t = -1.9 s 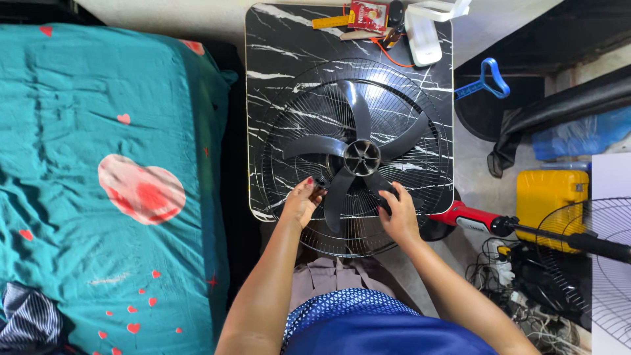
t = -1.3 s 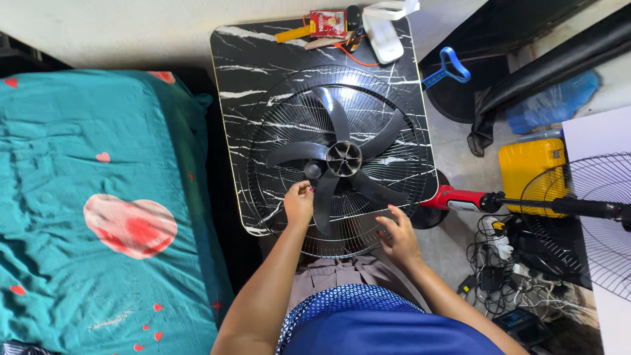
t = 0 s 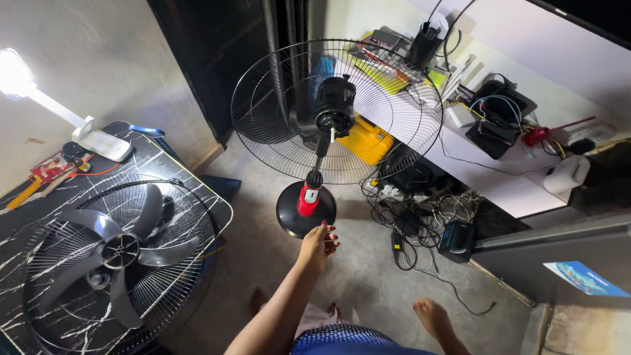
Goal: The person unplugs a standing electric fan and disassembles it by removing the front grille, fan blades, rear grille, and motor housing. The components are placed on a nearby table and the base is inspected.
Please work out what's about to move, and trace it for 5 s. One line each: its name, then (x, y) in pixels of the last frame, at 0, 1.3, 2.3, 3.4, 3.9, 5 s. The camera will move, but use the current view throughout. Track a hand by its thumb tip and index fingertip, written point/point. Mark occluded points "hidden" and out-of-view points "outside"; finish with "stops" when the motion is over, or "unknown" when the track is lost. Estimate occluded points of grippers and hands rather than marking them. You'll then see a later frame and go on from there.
left hand: (325, 222)/(332, 229) (324, 123)/(334, 132) (331, 129)/(328, 133) (322, 123)/(324, 131) (339, 125)/(325, 115) (341, 117)/(326, 118)
right hand: (410, 301)/(414, 300) (351, 136)/(345, 124) (400, 21)/(396, 21) (345, 85)/(335, 82) (345, 86)/(337, 81) (370, 137)/(365, 132)

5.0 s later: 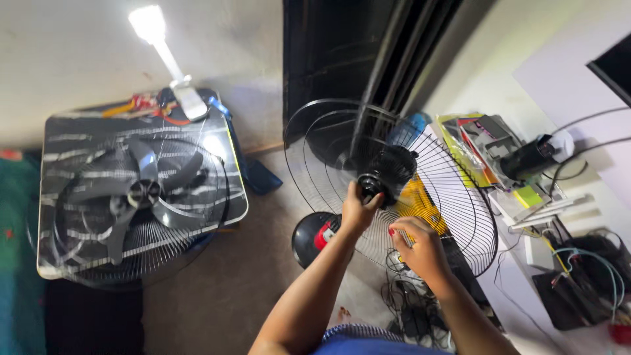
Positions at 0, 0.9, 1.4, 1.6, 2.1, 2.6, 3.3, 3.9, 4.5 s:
black plastic grille lock nut: (369, 189) (384, 189) (379, 187) (378, 188) (381, 189) (372, 188) (376, 186) (369, 188) (369, 186)
left hand: (383, 189)/(369, 181) (379, 181)/(385, 194) (377, 181)/(375, 191) (378, 183)/(373, 192) (378, 186)/(381, 200) (374, 183)/(380, 193) (380, 199)/(366, 183) (364, 208)/(362, 205) (379, 201)/(362, 197)
right hand: (395, 230)/(392, 223) (401, 256)/(396, 248) (390, 231)/(388, 222) (388, 228)/(388, 221) (392, 220)/(391, 211) (395, 227)/(393, 217) (386, 220)/(387, 210) (386, 228)/(386, 218) (395, 237)/(393, 228)

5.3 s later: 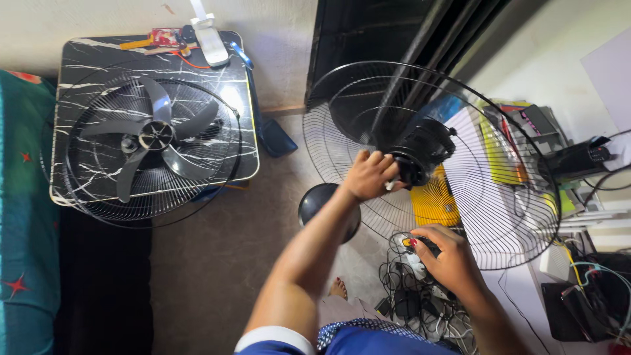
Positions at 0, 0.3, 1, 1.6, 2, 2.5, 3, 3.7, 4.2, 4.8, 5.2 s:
left hand: (404, 183)/(394, 166) (394, 183)/(388, 155) (412, 180)/(390, 179) (416, 186)/(392, 176) (414, 182)/(388, 170) (408, 168)/(404, 184) (416, 185)/(390, 181) (404, 185)/(386, 172) (412, 168)/(404, 187) (407, 172)/(392, 173) (402, 171)/(383, 173)
right hand: (415, 242)/(416, 231) (410, 242)/(410, 232) (405, 245)/(403, 235) (406, 246)/(406, 235) (541, 212)/(542, 194) (446, 135)/(439, 128) (443, 135)/(436, 128) (444, 125)/(436, 127) (444, 130)/(435, 129) (443, 140)/(436, 131) (436, 134)/(429, 126)

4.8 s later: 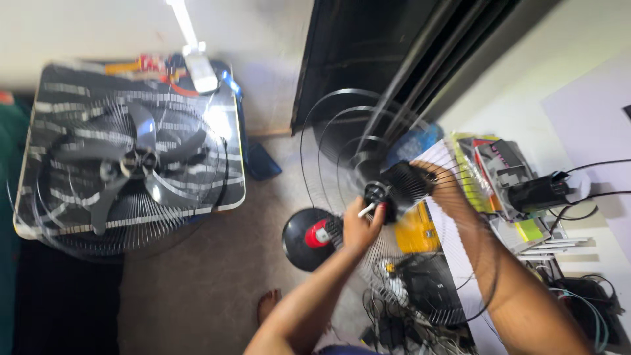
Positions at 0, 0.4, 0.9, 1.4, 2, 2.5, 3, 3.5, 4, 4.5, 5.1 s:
left hand: (384, 206)/(370, 205) (379, 204)/(361, 205) (379, 206)/(363, 195) (371, 206)/(363, 204) (374, 218)/(364, 199) (369, 195)/(360, 206) (370, 206)/(360, 207) (384, 215)/(366, 192) (383, 216)/(366, 194) (383, 216)/(362, 191) (381, 216)/(372, 191)
right hand: (417, 175)/(410, 166) (411, 169)/(404, 161) (404, 167)/(398, 160) (406, 172)/(394, 164) (398, 178)/(396, 167) (404, 172)/(398, 167) (405, 172)/(399, 166) (405, 168)/(399, 165) (415, 164)/(408, 162) (499, 235)/(502, 222) (409, 258)/(411, 247)

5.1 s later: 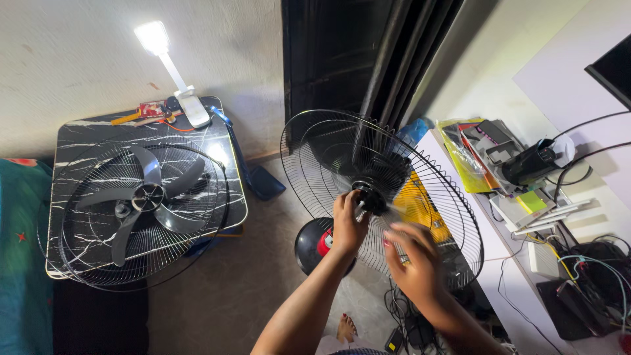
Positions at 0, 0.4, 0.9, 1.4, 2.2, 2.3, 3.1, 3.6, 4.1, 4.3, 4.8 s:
black plastic grille lock nut: (365, 197) (361, 196) (359, 195) (358, 198) (357, 201) (357, 205) (350, 214) (331, 238) (306, 249) (294, 255) (260, 263)
thin black plastic washer ring: hidden hidden hidden hidden (363, 196) (364, 198) (364, 200) (349, 219) (313, 239) (297, 244) (274, 253)
left hand: (370, 212)/(357, 190) (373, 206)/(352, 200) (363, 194)/(352, 206) (369, 215)/(353, 192) (348, 197)/(347, 195) (345, 201)/(348, 194) (342, 206)/(354, 196) (329, 233)/(339, 217) (300, 239)/(314, 230) (288, 245)/(302, 237) (268, 260)/(269, 251)
right hand: (393, 245)/(391, 235) (376, 228)/(377, 215) (373, 227)/(376, 212) (370, 227)/(372, 208) (369, 226)/(378, 206) (369, 225)/(378, 205) (368, 232)/(380, 205) (358, 241)/(365, 230) (329, 254)/(322, 243) (317, 262)/(302, 249) (294, 245)/(284, 244)

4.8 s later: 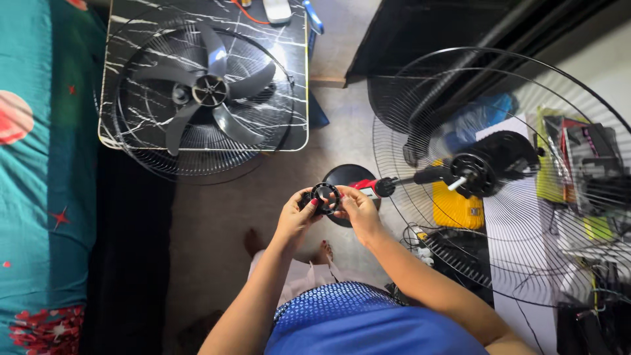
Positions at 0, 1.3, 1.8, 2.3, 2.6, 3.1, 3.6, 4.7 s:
black plastic grille lock nut: (312, 202) (191, 130) (177, 124) (186, 123) (197, 121) stops
thin black plastic washer ring: (326, 197) (211, 127) (210, 121) (230, 107) (230, 107) (225, 101) stops
black wire rear fan grille: (498, 176) (498, 176) (498, 176) (498, 176) (498, 176) (498, 176) (498, 176) (480, 160)
left hand: (315, 200)/(316, 191) (200, 140)/(190, 126) (186, 139)/(173, 121) (195, 135)/(181, 121) (201, 136)/(187, 121) (192, 142)/(191, 133) (235, 158)/(236, 156) (355, 108)/(354, 84)
right hand: (344, 195)/(334, 190) (222, 139)/(227, 136) (226, 132)/(232, 129) (246, 117)/(252, 117) (247, 119)/(252, 117) (258, 136)/(258, 133) (336, 202)/(338, 199) (469, 272)/(470, 262)

